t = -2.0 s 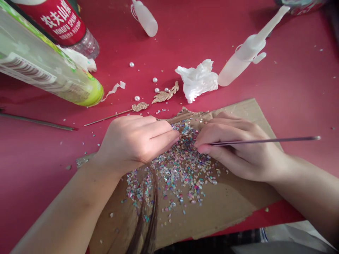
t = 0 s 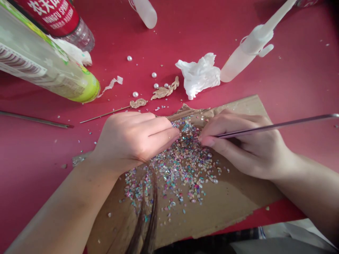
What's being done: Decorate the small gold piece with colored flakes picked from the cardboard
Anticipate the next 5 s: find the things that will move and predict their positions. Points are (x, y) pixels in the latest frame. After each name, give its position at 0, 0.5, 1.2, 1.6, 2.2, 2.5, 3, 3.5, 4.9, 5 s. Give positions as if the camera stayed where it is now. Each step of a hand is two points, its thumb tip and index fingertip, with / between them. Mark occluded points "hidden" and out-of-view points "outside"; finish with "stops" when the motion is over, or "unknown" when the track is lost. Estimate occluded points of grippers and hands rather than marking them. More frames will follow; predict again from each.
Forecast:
purple tweezers: (262, 128) (260, 128) (258, 129) (261, 136) (237, 159) (242, 157) (239, 163) (231, 167) (217, 191) (222, 185)
left hand: (174, 135)/(171, 138) (174, 135)/(172, 137) (173, 135)/(171, 137) (173, 134)/(170, 137) (173, 132)/(172, 131) stops
right hand: (201, 139)/(204, 145) (200, 139)/(203, 146) (202, 141)/(204, 148) (200, 149)/(201, 153) (192, 161)/(193, 165) (194, 161)/(196, 166) (191, 164)/(190, 163) (188, 164)/(187, 163) (185, 188)/(176, 179) (186, 180)/(177, 173)

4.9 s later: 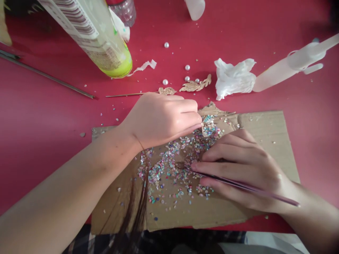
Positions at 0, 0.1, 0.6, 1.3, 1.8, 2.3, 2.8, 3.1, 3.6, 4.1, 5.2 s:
purple tweezers: (236, 184) (242, 180) (235, 179) (223, 154) (226, 160) (221, 171) (214, 173) (223, 190) (231, 177) (234, 180) (256, 229)
small gold piece covered in flakes: (208, 126) (208, 126) (209, 126) (209, 113) stops
left hand: (201, 123)/(190, 124) (201, 124)/(190, 124) (202, 124)/(195, 122) (196, 111)/(196, 115) (197, 114)/(195, 115) stops
right hand: (202, 177)/(193, 168) (203, 170)/(194, 162) (198, 176)/(190, 172) (199, 154)/(191, 150) (205, 159)/(193, 151) (205, 178)/(188, 164) (201, 174)/(186, 164) (207, 194)/(191, 182) (210, 182)/(195, 175) (213, 185)/(196, 177) (238, 242)/(211, 212)

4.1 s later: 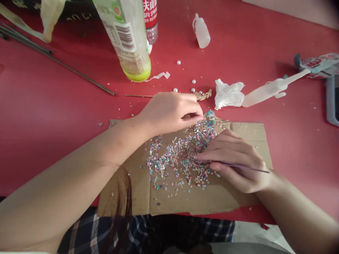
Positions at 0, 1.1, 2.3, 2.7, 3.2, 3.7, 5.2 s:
purple tweezers: (227, 164) (241, 193) (237, 186) (235, 185) (235, 185) (235, 185) (227, 175)
right hand: (211, 169)/(197, 164) (229, 200)/(208, 189) (217, 188)/(205, 183) (217, 189)/(203, 183) (217, 185)/(206, 183) (216, 184)/(205, 182) (211, 179)/(200, 172)

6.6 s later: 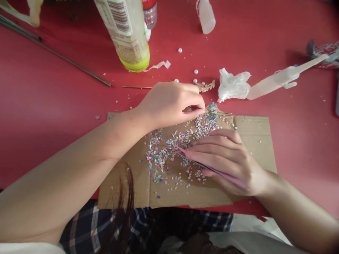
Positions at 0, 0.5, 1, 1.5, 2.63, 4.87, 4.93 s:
purple tweezers: (213, 169) (213, 190) (239, 161) (230, 165) (325, 107) (315, 187) (315, 187)
small gold piece covered in flakes: (212, 109) (212, 110) (212, 110) (212, 109) (215, 89) hidden hidden
left hand: (203, 109)/(195, 113) (203, 109)/(195, 113) (203, 110)/(199, 113) (203, 110)/(199, 112) (210, 90)/(199, 91) (249, 135)/(244, 128) (246, 133)/(247, 126)
right hand: (201, 170)/(186, 155) (201, 192)/(184, 180) (219, 158)/(204, 156) (213, 166)/(201, 161) (256, 95)/(243, 98) unknown

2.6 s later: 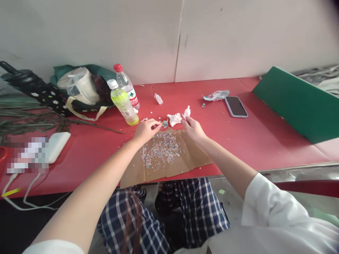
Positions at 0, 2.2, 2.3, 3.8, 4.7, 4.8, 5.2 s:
purple tweezers: (186, 121) (197, 144) stops
left hand: (162, 125)/(160, 127) (175, 136)/(182, 135) (171, 135)/(182, 134) (170, 134)/(175, 133) (176, 134)/(177, 132) (178, 136)/(175, 133) (180, 151)/(176, 145)
right hand: (179, 122)/(180, 124) (166, 229)/(152, 237) (166, 239)/(151, 249) (149, 203)/(147, 192) outside outside/(144, 234) (164, 191)/(157, 179)

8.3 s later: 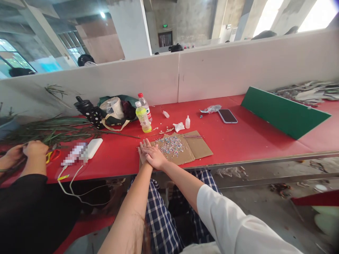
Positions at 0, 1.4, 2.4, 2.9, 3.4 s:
left hand: (157, 148)/(152, 141) (157, 148)/(149, 141) (152, 143)/(147, 138) (167, 142)/(160, 136) (160, 139)/(155, 134)
right hand: (141, 158)/(140, 152) (156, 155)/(156, 151) (186, 142)/(186, 138) (177, 152)/(177, 145) (179, 145)/(179, 139)

